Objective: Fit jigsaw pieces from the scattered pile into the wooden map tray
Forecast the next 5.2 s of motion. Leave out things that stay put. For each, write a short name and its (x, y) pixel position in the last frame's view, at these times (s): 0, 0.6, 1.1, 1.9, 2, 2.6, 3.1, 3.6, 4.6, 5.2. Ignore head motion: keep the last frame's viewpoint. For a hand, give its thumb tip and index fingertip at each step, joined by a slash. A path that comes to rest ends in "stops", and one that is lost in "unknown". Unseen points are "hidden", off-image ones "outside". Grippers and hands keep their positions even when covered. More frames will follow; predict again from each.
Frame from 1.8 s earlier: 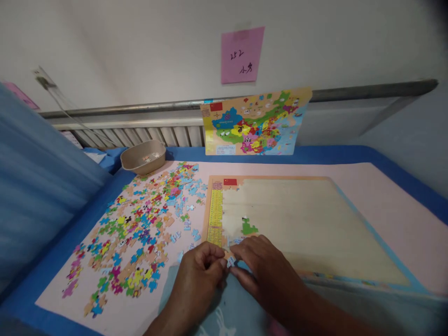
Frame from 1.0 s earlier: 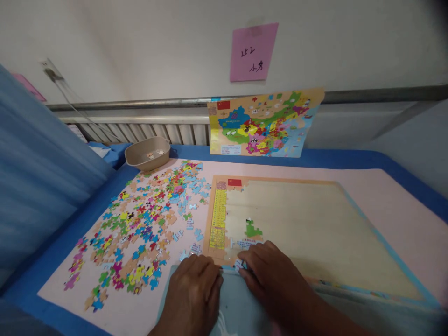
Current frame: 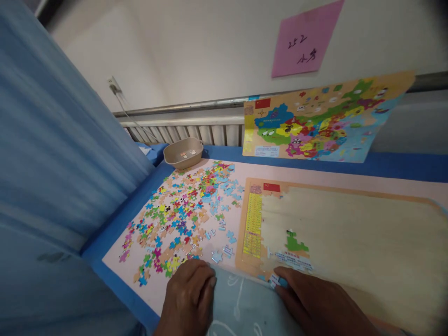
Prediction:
light blue and orange jigsaw piece: (274, 279) (256, 270) (255, 272) (255, 273) (255, 273) (255, 273) (255, 273) (256, 273) (274, 253) (278, 256)
left hand: (208, 274)/(216, 276) (214, 294)/(219, 289) (240, 316)/(236, 295) (192, 221)/(196, 231) (197, 222)/(199, 232) (203, 220)/(206, 226) (208, 236)/(213, 240) (250, 267)/(254, 279) (284, 250)/(271, 245) (287, 257)/(275, 247)
right hand: (282, 282)/(272, 279) (266, 272)/(256, 271) (264, 271)/(258, 274) unknown

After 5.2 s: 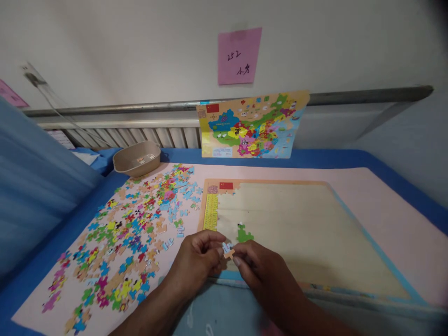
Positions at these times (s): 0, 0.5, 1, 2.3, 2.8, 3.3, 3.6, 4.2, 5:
light blue and orange jigsaw piece: (228, 250) (228, 253) (226, 255) (211, 273) (199, 270) hidden hidden hidden hidden
left hand: (232, 250)/(225, 242) (228, 250)/(225, 247) (213, 249)/(220, 250) unknown
right hand: (238, 256)/(233, 261) (238, 259)/(232, 259) (235, 257)/(230, 260) (217, 275)/(213, 276) (214, 287)/(213, 287) (219, 289)/(219, 299) (220, 289)/(218, 298) (216, 292)/(219, 303) (216, 294)/(216, 305)

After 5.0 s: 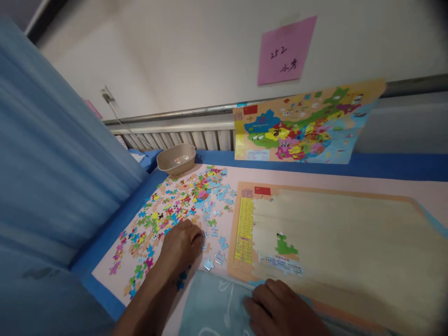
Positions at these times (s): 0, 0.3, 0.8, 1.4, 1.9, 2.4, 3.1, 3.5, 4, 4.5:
left hand: (195, 236)/(199, 242) (193, 229)/(199, 234) (196, 236)/(201, 238) (199, 237)/(201, 240) (199, 236)/(202, 241) (201, 236)/(204, 240) (200, 235)/(203, 239) (189, 227)/(195, 231) (198, 249)/(204, 251) (198, 249)/(203, 250)
right hand: (252, 303)/(253, 315) (255, 303)/(254, 314) (249, 305)/(253, 315) (247, 316)/(248, 312) (249, 313)/(248, 309) (250, 313)/(249, 311) (249, 317)/(246, 310) (246, 314)/(246, 308) stops

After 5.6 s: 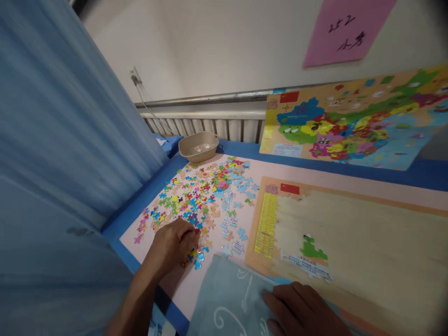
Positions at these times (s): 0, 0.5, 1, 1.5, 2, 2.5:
left hand: (189, 231)/(193, 238) (191, 243)/(197, 250) (228, 250)/(232, 253) (232, 241)/(233, 246) (232, 236)/(238, 237) (235, 233)/(240, 238)

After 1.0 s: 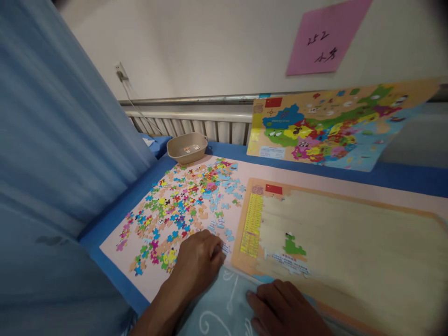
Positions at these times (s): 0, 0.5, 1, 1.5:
left hand: (215, 252)/(219, 254) (219, 242)/(219, 247) (219, 237)/(225, 238) (222, 234)/(226, 239)
right hand: (255, 308)/(250, 302) (254, 301)/(251, 301) (244, 302)/(250, 301) (247, 309)/(253, 307)

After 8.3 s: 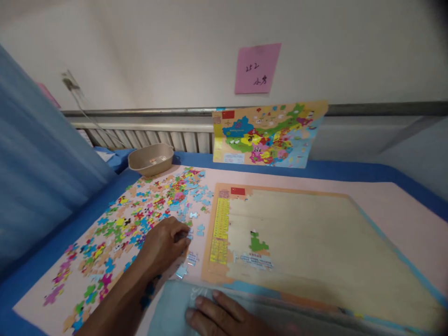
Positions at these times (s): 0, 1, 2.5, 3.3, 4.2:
pale blue jigsaw piece with printed text: (190, 235) (198, 246) (229, 272) (212, 263) (207, 263)
left hand: (184, 237)/(189, 234) (192, 245)/(193, 247) (223, 271)/(223, 272) (204, 263)/(206, 265) (199, 262)/(205, 262)

